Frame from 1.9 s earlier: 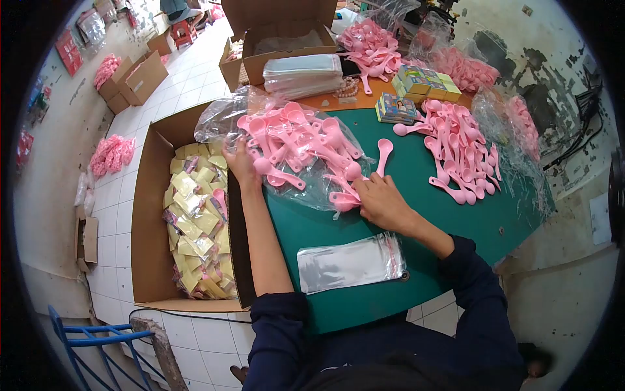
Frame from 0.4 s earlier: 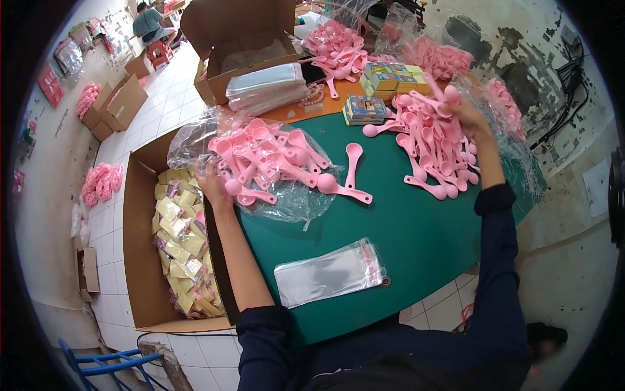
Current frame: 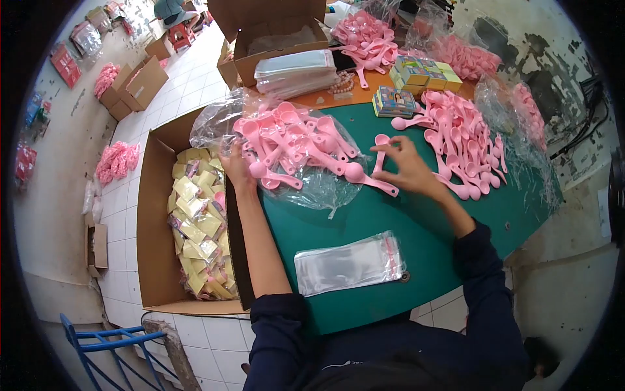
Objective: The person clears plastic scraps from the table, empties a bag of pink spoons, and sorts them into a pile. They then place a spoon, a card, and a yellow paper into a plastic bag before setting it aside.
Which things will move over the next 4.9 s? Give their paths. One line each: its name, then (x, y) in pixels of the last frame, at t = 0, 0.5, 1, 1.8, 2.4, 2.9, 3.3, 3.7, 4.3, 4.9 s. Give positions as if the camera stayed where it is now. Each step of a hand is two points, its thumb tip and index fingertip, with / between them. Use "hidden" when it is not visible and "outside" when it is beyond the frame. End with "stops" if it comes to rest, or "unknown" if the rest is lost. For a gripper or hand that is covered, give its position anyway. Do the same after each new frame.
pink plastic spoon: (380, 153) (380, 153) (380, 153) (380, 153) (380, 153) (380, 153) (380, 153) (410, 207) hidden hidden
bunch of pink spoons: (369, 179) (372, 187) (386, 159) (385, 203) hidden hidden hidden hidden hidden hidden
bunch of pink spoons: hidden hidden hidden hidden hidden (327, 154) (363, 169) (406, 178) hidden hidden
right hand: (377, 176)/(379, 152) (386, 191)/(388, 171) (385, 176)/(390, 171) (397, 211)/(399, 200) (355, 182)/(343, 167) (333, 160)/(330, 146) (378, 185)/(376, 154) (411, 193)/(428, 156) (382, 170)/(372, 160) (352, 188)/(342, 179)

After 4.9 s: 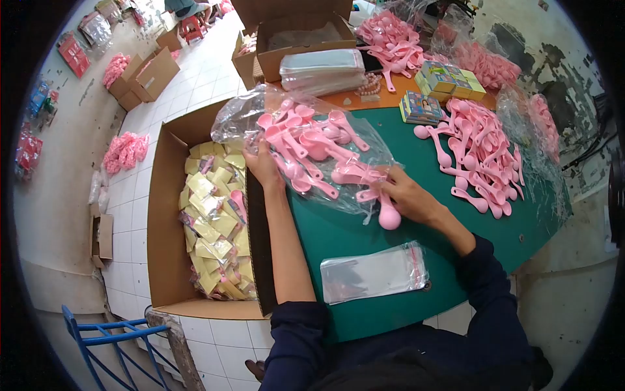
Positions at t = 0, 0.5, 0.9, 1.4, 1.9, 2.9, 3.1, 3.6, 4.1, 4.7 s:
bunch of pink spoons: (376, 189) (433, 203) (443, 199) (494, 113) hidden hidden hidden hidden hidden hidden
bunch of pink spoons: hidden hidden hidden hidden hidden (352, 146) (370, 179) (474, 115) hidden hidden
left hand: (263, 135)/(254, 132) (263, 137)/(255, 131) (263, 139)/(255, 131) (263, 137)/(252, 130) (263, 137)/(253, 132) (264, 137)/(256, 133) (265, 139)/(258, 132) (265, 135)/(255, 131) (258, 130)/(263, 128) (242, 137)/(253, 131)
right hand: (382, 197)/(373, 186) (432, 208)/(425, 198) (446, 197)/(435, 191) (495, 116)/(496, 109) (445, 146)/(436, 135) (362, 158)/(349, 132) (377, 183)/(364, 160) (485, 127)/(480, 105) (347, 184)/(329, 155) (369, 208)/(352, 187)

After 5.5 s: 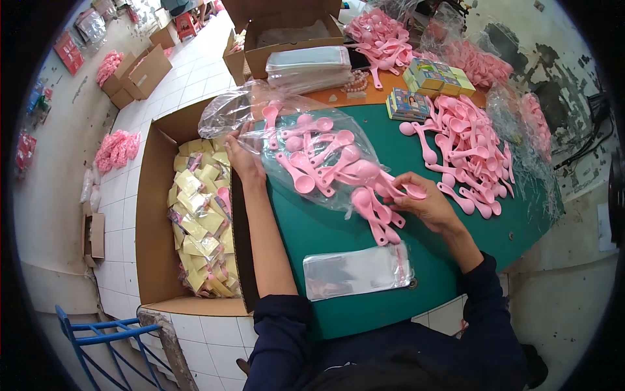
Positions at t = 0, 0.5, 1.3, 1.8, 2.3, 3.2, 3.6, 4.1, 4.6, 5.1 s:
bunch of pink spoons: (376, 179) (424, 186) (429, 149) hidden hidden hidden hidden hidden hidden hidden
bunch of pink spoons: (376, 215) (376, 215) (376, 215) (372, 205) (336, 185) (319, 168) (317, 180) (316, 168) (427, 175) hidden
right hand: (396, 198)/(392, 187) (440, 198)/(439, 185) (432, 169)/(438, 163) (387, 214)/(387, 197) (354, 185)/(348, 176) (324, 187)/(314, 160) (335, 188)/(334, 173) (314, 181)/(325, 164) (421, 185)/(410, 184) (430, 172)/(414, 169)

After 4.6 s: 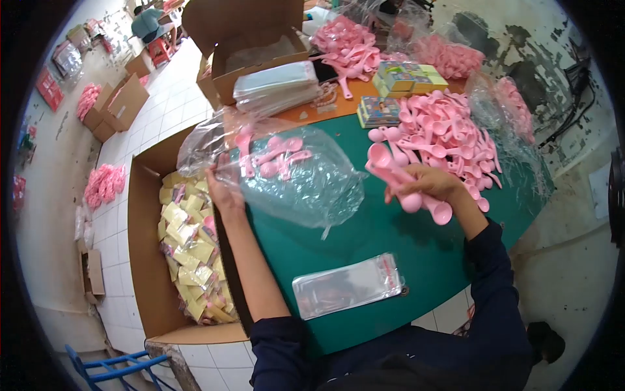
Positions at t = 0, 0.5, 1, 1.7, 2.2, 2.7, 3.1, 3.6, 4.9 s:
large clear plastic bag: (275, 168) (272, 168) (263, 159) (264, 163) (278, 166) (274, 164) (235, 172) (230, 160) hidden
bunch of pink spoons: (280, 156) (280, 156) (272, 151) (290, 174) (372, 196) hidden hidden hidden hidden
pink plastic spoon: (244, 152) (244, 152) (244, 152) (244, 152) (244, 152) (244, 152) (275, 182) hidden hidden
left hand: (206, 169)/(214, 163) (206, 170)/(216, 162) (207, 166)/(218, 160) (207, 166)/(217, 161) (206, 169)/(215, 163) (206, 167)/(216, 162) (177, 196)/(186, 183) (194, 168)/(184, 173) (359, 282)/(357, 259)
right hand: (397, 195)/(387, 194) (407, 180)/(389, 179) (288, 170)/(254, 152) (303, 190)/(282, 177) (396, 212)/(383, 200) (293, 196)/(275, 180) (308, 182)/(297, 182) (308, 168)/(306, 123) (391, 175)/(387, 157)

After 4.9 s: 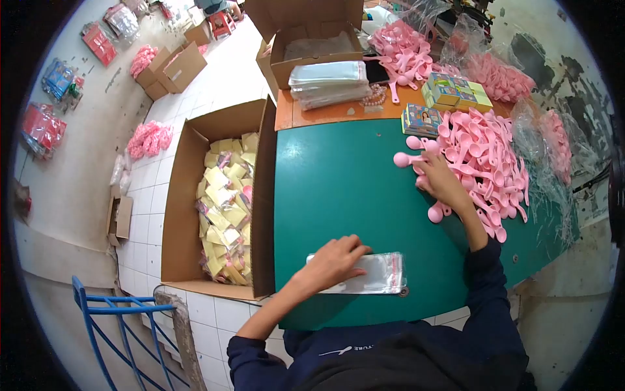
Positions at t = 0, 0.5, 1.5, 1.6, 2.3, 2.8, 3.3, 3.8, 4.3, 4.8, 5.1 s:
small clear plastic sleeve: (359, 274) (355, 271) (352, 264) (349, 263) (353, 236) (362, 229) (328, 163) (330, 177) (352, 178) (362, 173) (360, 169)
pink plastic spoon: hidden (439, 206) (398, 255) (391, 245) (384, 215) (361, 225) (302, 172) (323, 186) (336, 189) (356, 180) (352, 176)
picture card with yellow back: hidden hidden hidden hidden (399, 114) (399, 114) (424, 118) (386, 138) (368, 163) (350, 166) (346, 160)
left hand: (365, 271)/(368, 251) (358, 257)/(360, 247) (330, 256)/(332, 246) (332, 247)/(332, 233) (345, 230)/(344, 210) (356, 215)/(366, 220) (279, 142)/(319, 152) (333, 147)/(345, 162) (349, 160)/(351, 168) (339, 182)/(343, 150) (328, 174)/(328, 136)
right hand: (418, 182)/(418, 164) (445, 200)/(449, 190) (413, 248)/(413, 242) (413, 238)/(410, 232) (409, 203)/(422, 190) (392, 224)/(385, 202) (432, 114)/(441, 113) (417, 130)/(419, 120) (390, 158)/(391, 150) (379, 168)/(377, 159) (377, 167)/(376, 161)

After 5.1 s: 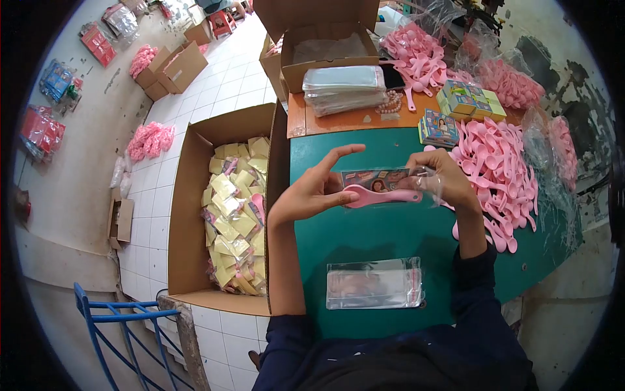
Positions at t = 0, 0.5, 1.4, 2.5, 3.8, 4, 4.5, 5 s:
small clear plastic sleeve: (386, 187) (364, 178) (363, 187) (373, 195) (369, 188) (367, 188) (349, 168) (349, 168)
pink plastic spoon: (381, 196) hidden hidden (383, 211) (380, 206) (379, 207) (356, 186) (356, 186)
picture card with yellow back: (377, 181) (364, 162) (362, 179) (371, 188) (367, 183) (366, 184) (348, 163) (348, 163)
pink plastic spoon: hidden hidden hidden hidden hidden hidden (432, 168) (428, 261)
left hand: (359, 196)/(356, 152) (347, 206)/(340, 189) (354, 212)/(352, 194) (362, 225)/(363, 214) (361, 214)/(358, 205) (358, 214)/(354, 193) (393, 271)/(396, 254) (393, 267)/(391, 261)
right hand: (406, 187)/(404, 179) (367, 200)/(365, 183) (363, 236)/(363, 229) (395, 220)/(393, 212) (387, 204)/(385, 191) (387, 206)/(383, 195) (446, 172)/(442, 165) (434, 255)/(441, 238)

